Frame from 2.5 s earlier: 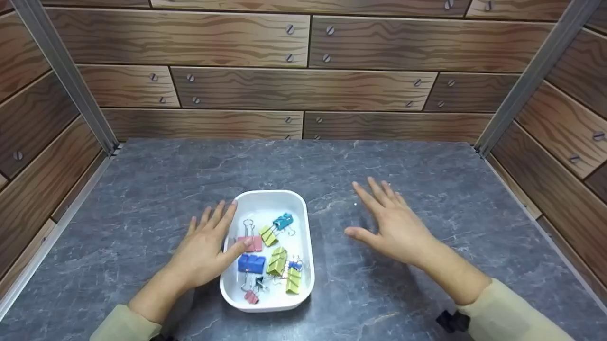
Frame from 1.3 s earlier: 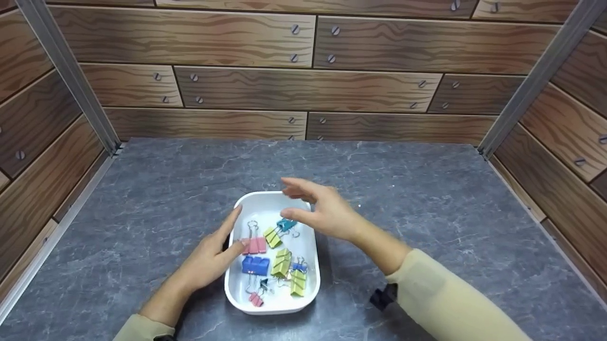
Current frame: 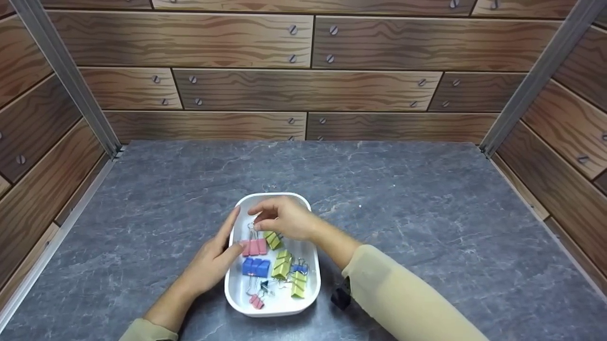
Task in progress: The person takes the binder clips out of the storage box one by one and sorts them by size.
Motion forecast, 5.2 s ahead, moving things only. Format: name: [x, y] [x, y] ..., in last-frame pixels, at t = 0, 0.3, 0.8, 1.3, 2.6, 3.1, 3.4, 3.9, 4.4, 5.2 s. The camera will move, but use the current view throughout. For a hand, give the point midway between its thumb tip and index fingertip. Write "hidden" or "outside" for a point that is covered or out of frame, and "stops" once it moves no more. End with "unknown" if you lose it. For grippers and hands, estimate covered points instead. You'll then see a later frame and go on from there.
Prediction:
large pink binder clip: [255, 246] [255, 246] [255, 248] [256, 242] [336, 205] [337, 214] [336, 207] stops
right hand: [262, 224] [262, 228] [263, 231] [267, 224] [348, 190] [348, 198] [346, 193] [342, 191] [341, 192] [333, 177]

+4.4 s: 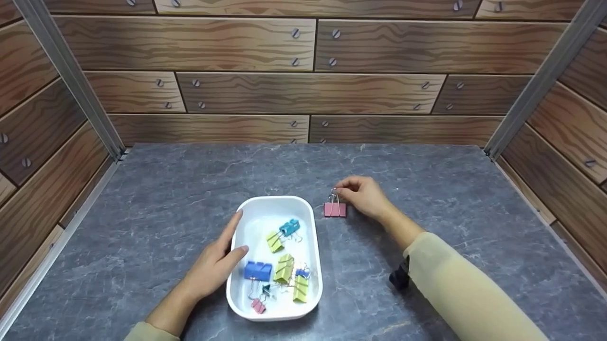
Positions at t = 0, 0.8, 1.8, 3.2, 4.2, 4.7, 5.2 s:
right hand: [344, 195] [336, 181] [296, 248] [297, 266] [296, 266] [294, 259] [292, 249]

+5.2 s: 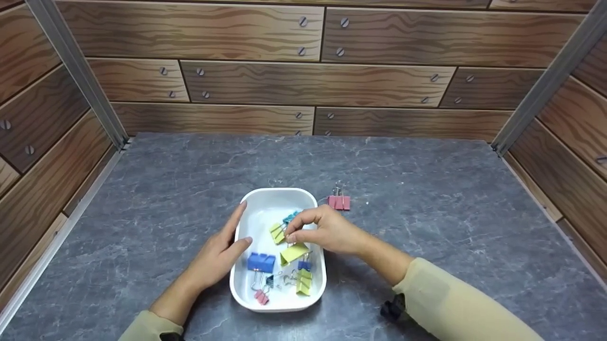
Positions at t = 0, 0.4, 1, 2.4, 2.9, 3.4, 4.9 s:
large yellow binder clip: [294, 253] [299, 232] [351, 191] [368, 200] stops
right hand: [297, 241] [305, 219] [355, 178] [373, 188] [372, 191] [372, 190] [389, 172]

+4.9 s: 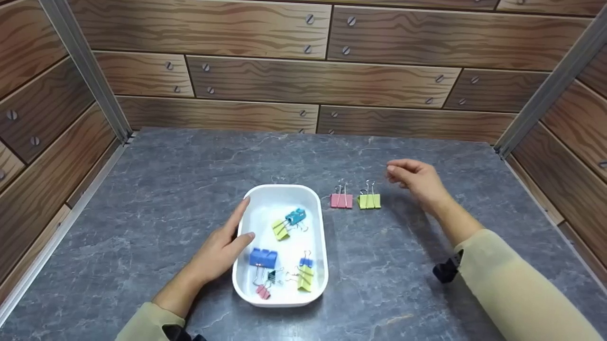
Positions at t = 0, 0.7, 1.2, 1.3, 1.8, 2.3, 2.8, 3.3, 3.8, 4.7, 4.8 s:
right hand: [392, 171] [331, 192] [290, 231] [285, 237] [275, 257] [272, 265] [272, 270] [274, 273] [276, 276] [275, 269] [276, 268]

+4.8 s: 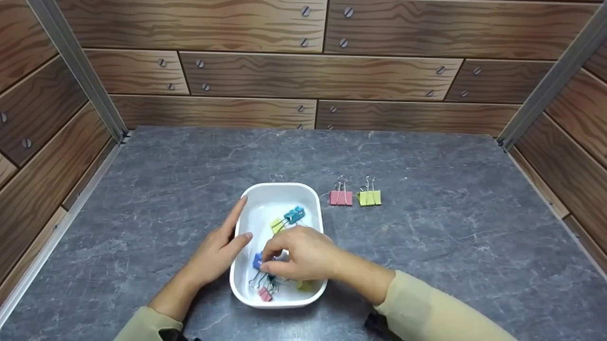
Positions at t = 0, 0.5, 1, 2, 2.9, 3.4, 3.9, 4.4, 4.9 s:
large blue binder clip: [264, 261] [263, 259] [270, 260] [283, 238] [374, 180] [392, 185] [400, 189] [400, 196] [401, 199]
right hand: [274, 268] [273, 257] [277, 248] [290, 219] [378, 163] [397, 168] [405, 174] [406, 180] [406, 183]

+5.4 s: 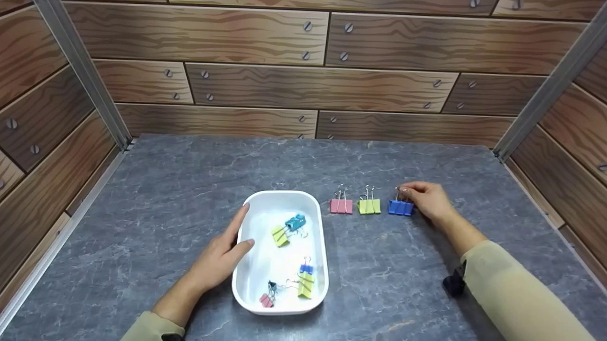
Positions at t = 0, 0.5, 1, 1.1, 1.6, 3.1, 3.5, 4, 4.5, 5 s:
medium yellow binder clip: [305, 285] [305, 285] [305, 285] [305, 285] [305, 285] [305, 285] [305, 285] [306, 289] [306, 287] [297, 276]
right hand: [405, 192] [406, 192] [415, 189] [419, 186] [412, 163] [302, 274] [303, 281] [304, 286] [303, 283] [299, 268]

